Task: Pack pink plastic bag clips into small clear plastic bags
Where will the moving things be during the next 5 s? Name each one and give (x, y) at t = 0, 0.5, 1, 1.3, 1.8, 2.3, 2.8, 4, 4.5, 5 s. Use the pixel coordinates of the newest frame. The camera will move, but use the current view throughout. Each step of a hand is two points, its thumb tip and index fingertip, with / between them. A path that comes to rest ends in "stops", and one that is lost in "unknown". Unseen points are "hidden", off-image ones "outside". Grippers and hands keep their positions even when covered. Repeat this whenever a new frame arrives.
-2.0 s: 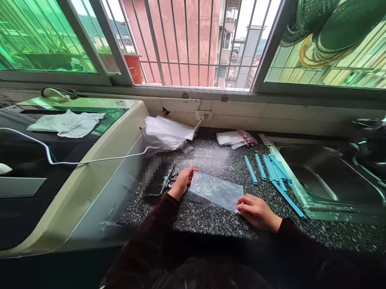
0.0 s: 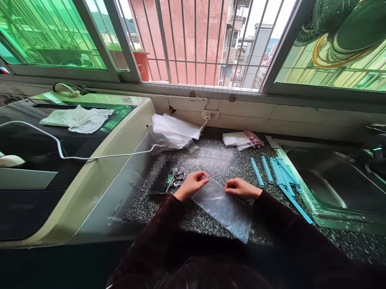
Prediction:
small clear plastic bag: (223, 208) (222, 206) (218, 206) (215, 207) (214, 202) (221, 186) (216, 197) (212, 189) (211, 191) (210, 196)
blue plastic bag clip: (258, 172) (258, 172) (258, 172) (258, 172) (258, 172) (258, 172) (258, 172) (256, 167) (239, 160) (218, 170)
left hand: (209, 180)/(208, 179) (207, 177)/(203, 179) (206, 173)/(203, 174) (207, 174)/(202, 178) (214, 183)/(209, 187) (215, 191)/(208, 194) (223, 179)/(218, 183) (214, 172)/(215, 169) (213, 172)/(215, 172) (213, 177)/(212, 177)
right hand: (224, 191)/(227, 192) (225, 191)/(229, 192) (220, 180)/(224, 185) (221, 179)/(224, 184) (227, 171)/(230, 175) (240, 162)/(241, 166) (232, 168)/(233, 173) (254, 172)/(260, 177) (242, 170)/(245, 173) (224, 181)/(227, 182)

